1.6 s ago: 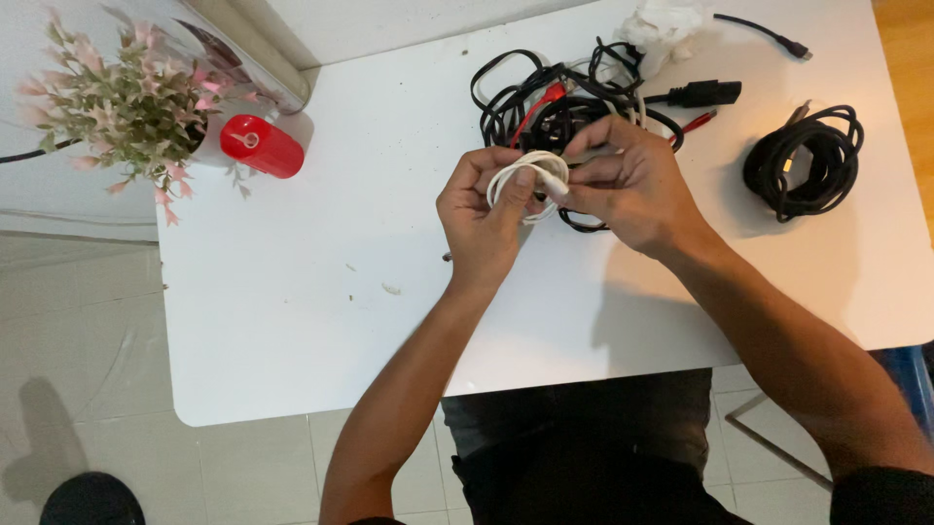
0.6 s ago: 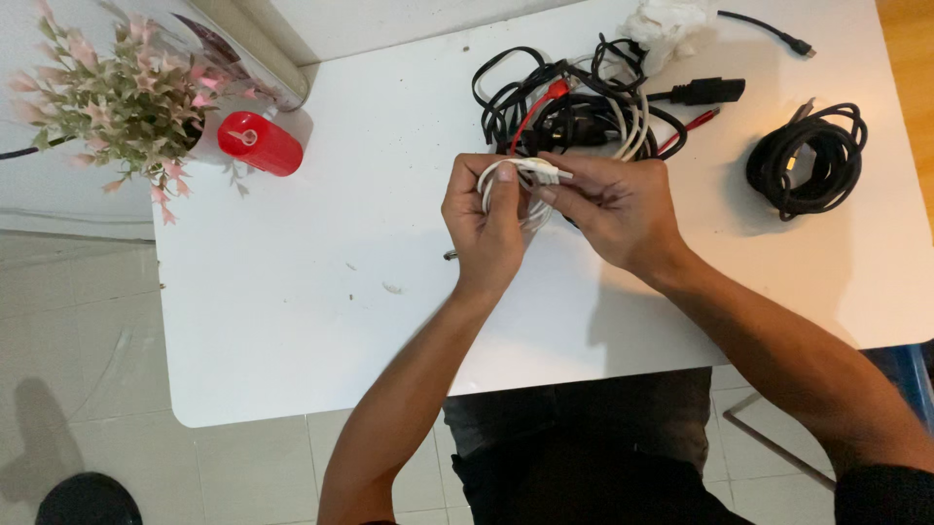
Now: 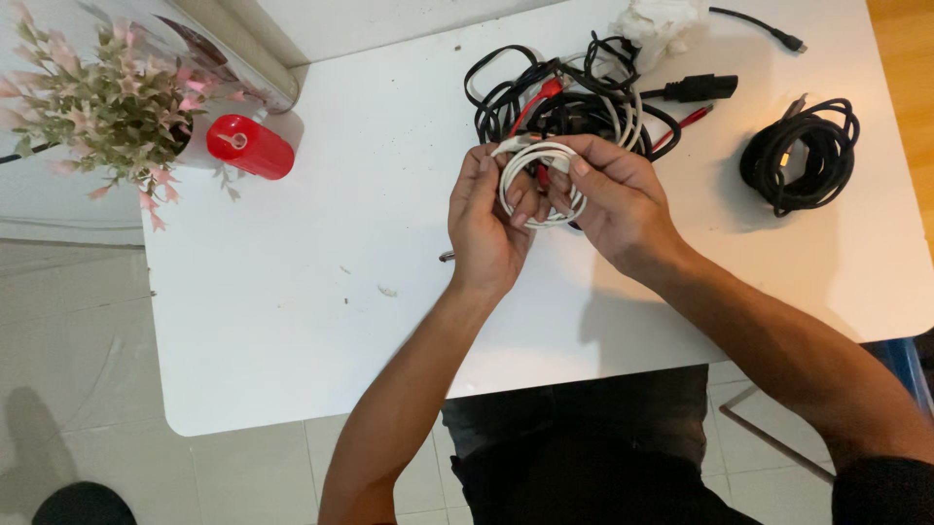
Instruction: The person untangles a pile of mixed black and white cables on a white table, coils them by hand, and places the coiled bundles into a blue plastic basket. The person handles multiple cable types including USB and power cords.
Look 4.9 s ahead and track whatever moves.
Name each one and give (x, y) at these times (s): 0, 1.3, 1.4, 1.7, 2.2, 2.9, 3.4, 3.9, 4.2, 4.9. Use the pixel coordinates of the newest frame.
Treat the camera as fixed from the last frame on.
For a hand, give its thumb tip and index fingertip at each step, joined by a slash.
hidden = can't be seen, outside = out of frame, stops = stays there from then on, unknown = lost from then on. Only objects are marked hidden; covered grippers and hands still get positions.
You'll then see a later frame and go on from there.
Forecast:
coiled white USB cable: (541, 184) (584, 151) (587, 151) (552, 187) (566, 188) (552, 190) (562, 187) (563, 181) (567, 177) (547, 186)
left hand: (485, 157)/(513, 154) (564, 195)/(562, 187) (557, 189)/(554, 178) (540, 181)/(514, 185) (520, 160)/(548, 192) (479, 148)/(506, 149) (526, 195)/(528, 174) (545, 186)/(544, 168) (545, 188)/(542, 165) (531, 178)/(511, 177)
right hand: (580, 162)/(551, 150) (608, 132)/(596, 118) (603, 138)/(591, 123) (575, 177)/(555, 170) (588, 169)/(569, 161) (567, 172)/(552, 166) (578, 157)/(562, 149) (572, 154)/(560, 142) (576, 153)/(567, 137) (549, 174)/(550, 149)

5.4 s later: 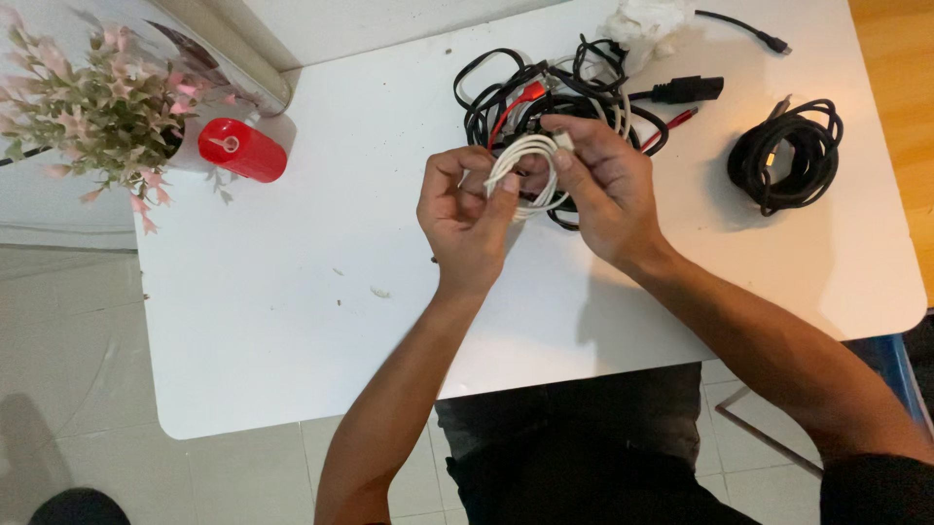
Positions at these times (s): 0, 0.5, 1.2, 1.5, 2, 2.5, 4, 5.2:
coiled white USB cable: (524, 176) (523, 166) (523, 179) (547, 181) (550, 180) (527, 162) (638, 234) (749, 251)
left hand: (509, 180)/(485, 170) (499, 158)/(509, 144) (487, 157)/(504, 149) (518, 167)/(533, 157) (527, 173)/(539, 162) (489, 164)/(513, 148) (582, 215)/(580, 205) (735, 179)/(734, 126)
right hand: (560, 157)/(547, 126) (571, 145)/(560, 132) (559, 184)/(543, 178) (578, 142)/(583, 130) (622, 124)/(581, 148) (562, 156)/(562, 134) (651, 207)/(649, 211) (786, 197)/(838, 168)

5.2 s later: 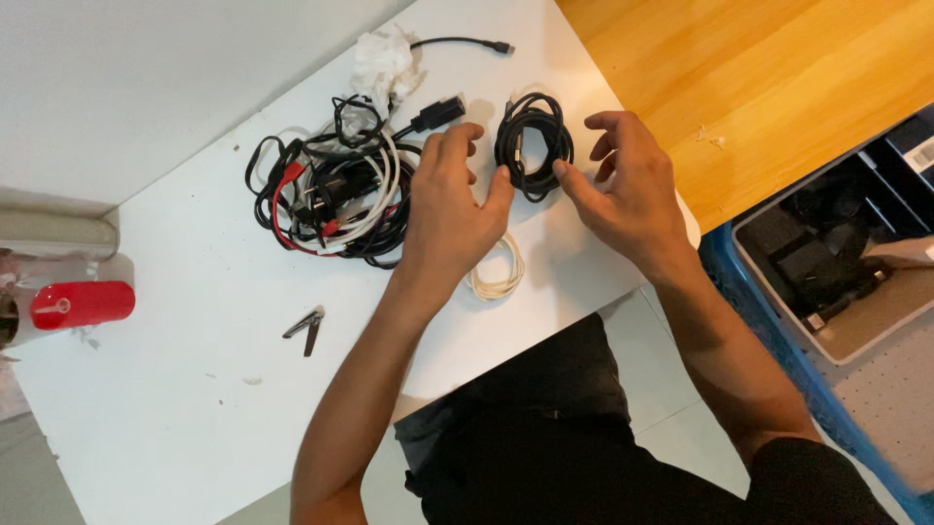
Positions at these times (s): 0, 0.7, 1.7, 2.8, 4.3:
coiled black cable: (534, 146) (533, 144) (698, 187) (776, 249) (796, 189)
left hand: (502, 173)/(478, 129) (527, 146)/(494, 139) (682, 183)/(672, 155) (767, 236)/(756, 226) (795, 201)/(787, 160)
right hand: (559, 168)/(590, 127) (542, 144)/(563, 122) (698, 180)/(728, 142) (784, 249)/(788, 239) (790, 192)/(803, 192)

